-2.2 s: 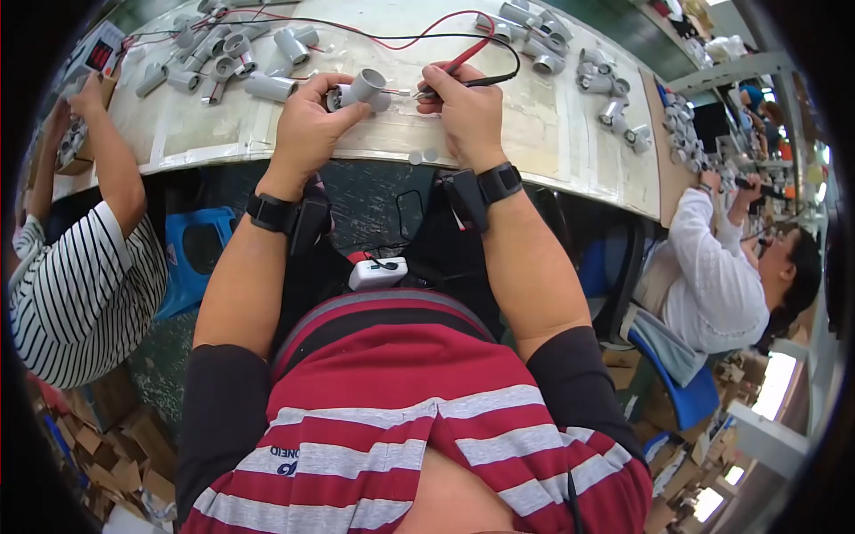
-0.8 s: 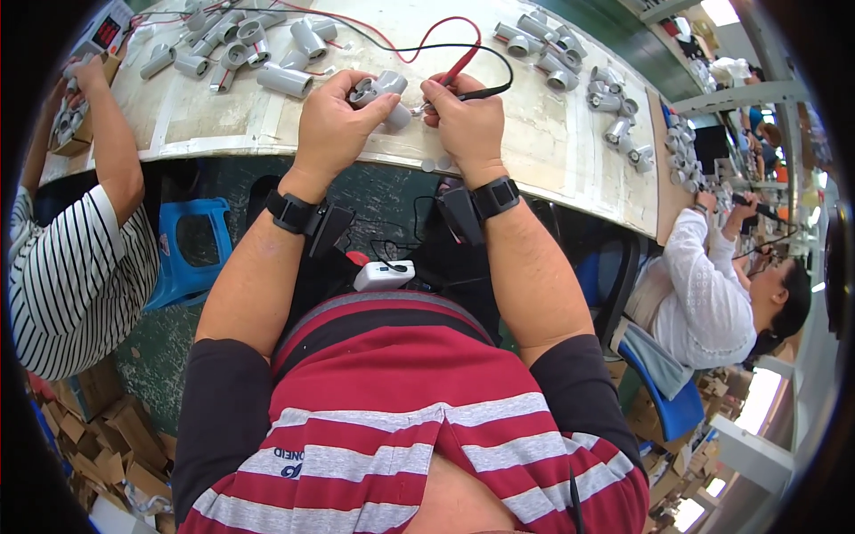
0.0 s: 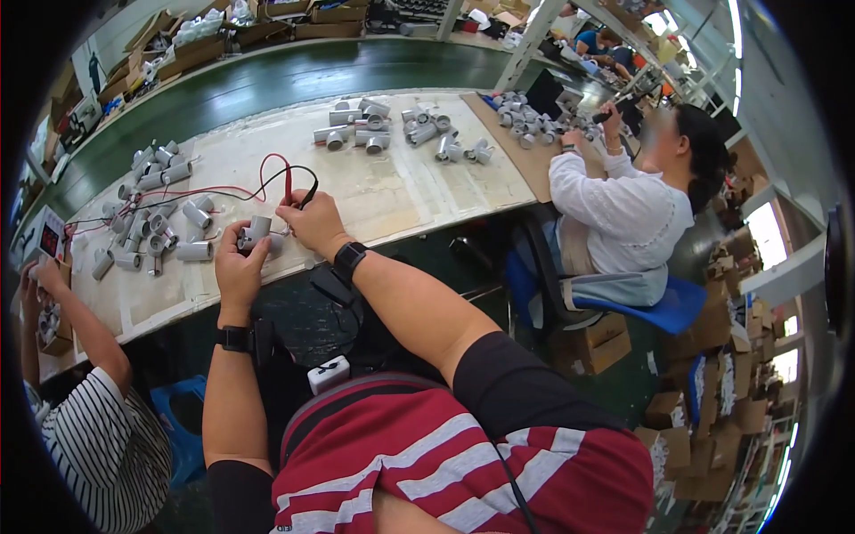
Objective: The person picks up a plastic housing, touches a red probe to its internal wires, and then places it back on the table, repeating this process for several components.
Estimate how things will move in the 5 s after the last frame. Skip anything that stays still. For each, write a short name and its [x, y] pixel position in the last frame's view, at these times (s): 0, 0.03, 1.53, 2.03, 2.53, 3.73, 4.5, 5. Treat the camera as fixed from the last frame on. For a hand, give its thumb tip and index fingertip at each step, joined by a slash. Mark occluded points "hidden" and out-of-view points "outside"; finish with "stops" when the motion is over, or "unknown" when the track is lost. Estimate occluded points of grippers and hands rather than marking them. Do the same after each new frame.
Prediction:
red and black test probes: [295, 202] [295, 200] [305, 93] [301, 80] [312, 134] [288, 212] stops
gray plastic housing: [258, 234] [257, 232] [191, 212] [194, 220] stops
gray plastic housing: [330, 136] [330, 136] [330, 136] [298, 163] [262, 196] [250, 239] stops
left hand: [265, 236]/[253, 224] [265, 236]/[253, 224] [204, 211]/[193, 198] [339, 137]/[345, 122] [284, 201]/[266, 188] [266, 247]/[242, 236] stops
right hand: [281, 208]/[285, 209] [281, 208]/[285, 209] [289, 108]/[297, 104] [279, 92]/[287, 87] [294, 139]/[294, 142] [271, 219]/[273, 219] stops

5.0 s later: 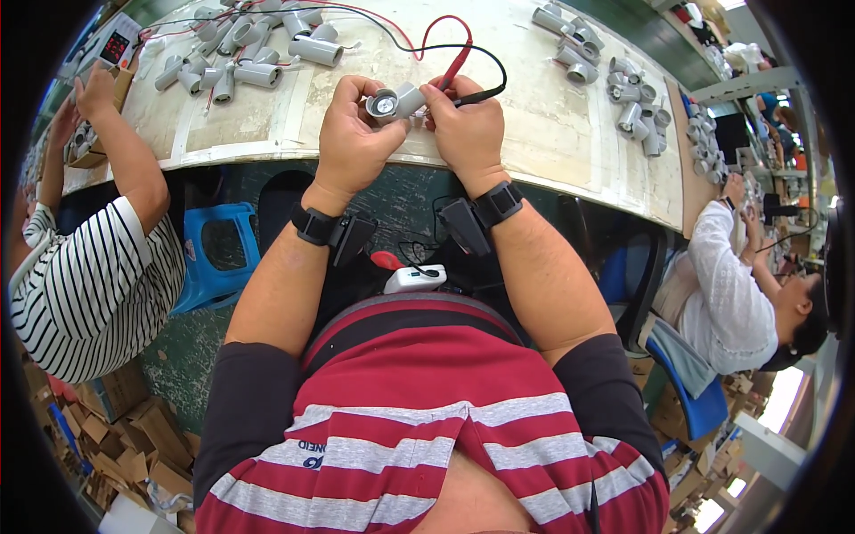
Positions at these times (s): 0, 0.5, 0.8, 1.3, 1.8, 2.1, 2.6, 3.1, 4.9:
red and black test probes: [449, 88] [449, 88] [449, 88] [558, 43] [524, 11] outside [541, 10] [522, 71] hidden
gray plastic housing: [394, 103] [395, 103] [391, 101] [293, 71] stops
gray plastic housing: [577, 64] [577, 64] [577, 64] [577, 64] [577, 64] [577, 64] [505, 65] [411, 79] [420, 98]
left hand: [405, 122]/[381, 93] [406, 122]/[382, 93] [404, 119]/[381, 92] [307, 71]/[283, 67] [440, 100]/[442, 74] [572, 93]/[582, 55] [563, 112]/[548, 88] [425, 70]/[415, 64] [430, 118]/[412, 78]
right hand: [425, 89]/[426, 91] [425, 89]/[427, 90] [424, 88]/[425, 90] [533, 37]/[529, 38] [516, 16]/[523, 10] outside [530, 15]/[536, 12] [495, 67]/[493, 71] unknown

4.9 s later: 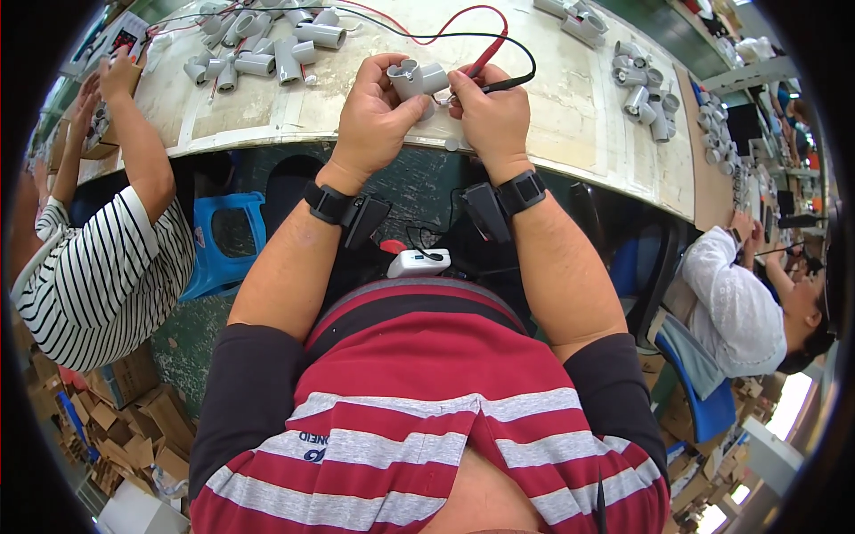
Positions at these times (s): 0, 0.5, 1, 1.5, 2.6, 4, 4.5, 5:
red and black test probes: hidden [480, 78] [479, 78] [481, 75] outside [498, 50] [459, 69] [460, 73]
gray plastic housing: [418, 80] [419, 79] [418, 79] [415, 79] [236, 95] stops
gray plastic housing: [584, 29] [584, 29] [584, 29] [584, 29] [584, 29] [383, 94] [395, 117] [396, 115]
left hand: [428, 99]/[409, 61] [428, 100]/[410, 61] [428, 101]/[410, 61] [428, 99]/[410, 60] [498, 62]/[509, 32] [378, 96]/[389, 96] [386, 135]/[407, 102] unknown

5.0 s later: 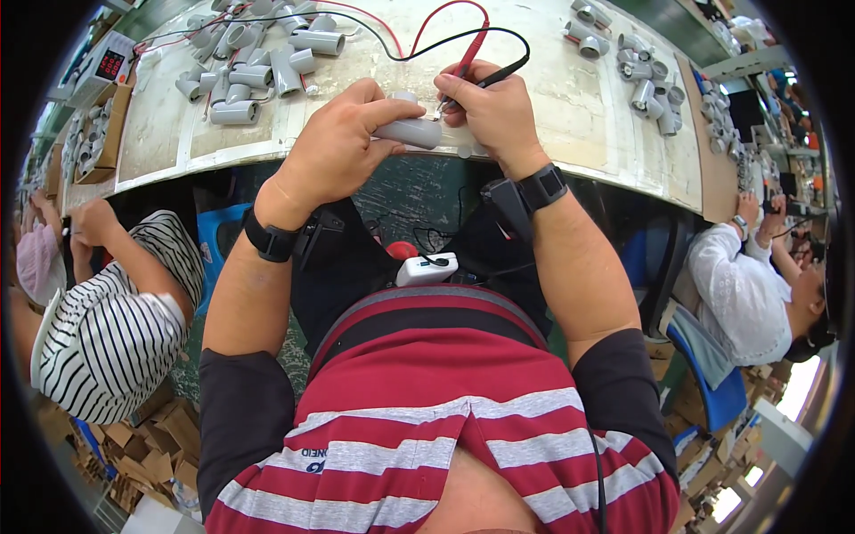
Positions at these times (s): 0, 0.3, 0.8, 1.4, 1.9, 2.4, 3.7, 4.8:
red and black test probes: [468, 76] [466, 75] [466, 81] [467, 81] [467, 81] hidden [562, 27] outside
gray plastic housing: [405, 125] [406, 124] [407, 120] [403, 109] [400, 110] [401, 109] [384, 52] [371, 61]
gray plastic housing: [585, 40] [585, 40] [585, 40] [585, 40] [585, 40] [585, 40] [585, 40] [419, 52]

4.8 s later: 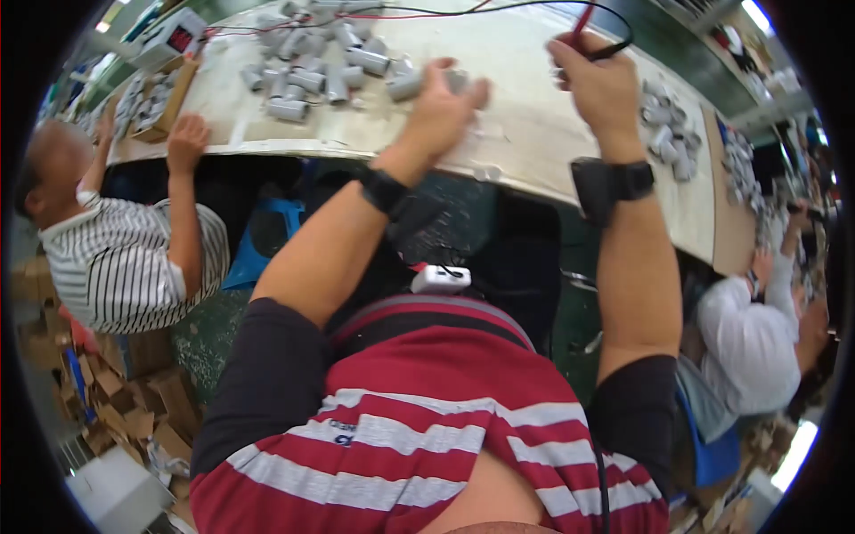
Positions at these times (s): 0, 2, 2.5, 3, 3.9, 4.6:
red and black test probes: [584, 43] [510, 115] hidden hidden [535, 117] [533, 114]
gray plastic housing: [454, 83] [450, 111] [450, 113] [450, 113] [367, 72] [295, 77]
left hand: [487, 95]/[460, 64] [468, 136]/[450, 102] [468, 138]/[451, 104] [468, 138]/[452, 102] [385, 84]/[358, 61] [255, 55]/[264, 72]
right hand: [553, 46]/[554, 44] [485, 109]/[486, 110] unknown

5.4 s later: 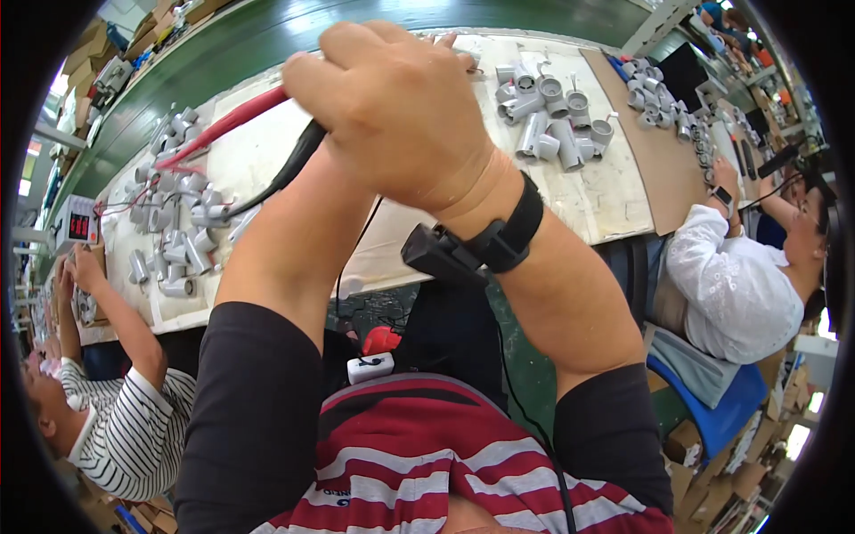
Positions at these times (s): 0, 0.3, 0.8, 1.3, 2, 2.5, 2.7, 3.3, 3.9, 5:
red and black test probes: [287, 123] [315, 135] [359, 146] [340, 200] [344, 198] [367, 189] [364, 182] [362, 172] [361, 178] [395, 179]
gray plastic housing: [453, 79] [456, 84] [299, 256] [292, 264] [294, 264] [294, 250] [293, 247] [301, 232] [291, 239] [298, 244]
left hand: [454, 96]/[465, 74] [456, 97]/[462, 76] [300, 222]/[310, 216] [304, 248]/[298, 234] [308, 250]/[304, 235] [317, 248]/[305, 216] [314, 246]/[300, 212] [323, 237]/[289, 193] [314, 242]/[290, 213] [321, 250]/[298, 221]
right hand: [322, 105]/[320, 97] [340, 119]/[338, 114] [327, 159]/[332, 156] [315, 208]/[319, 202] [319, 209]/[324, 203] [342, 191]/[345, 193] [341, 185]/[343, 184] [339, 173]/[342, 175] [338, 180]/[340, 184] [357, 179]/[358, 181]

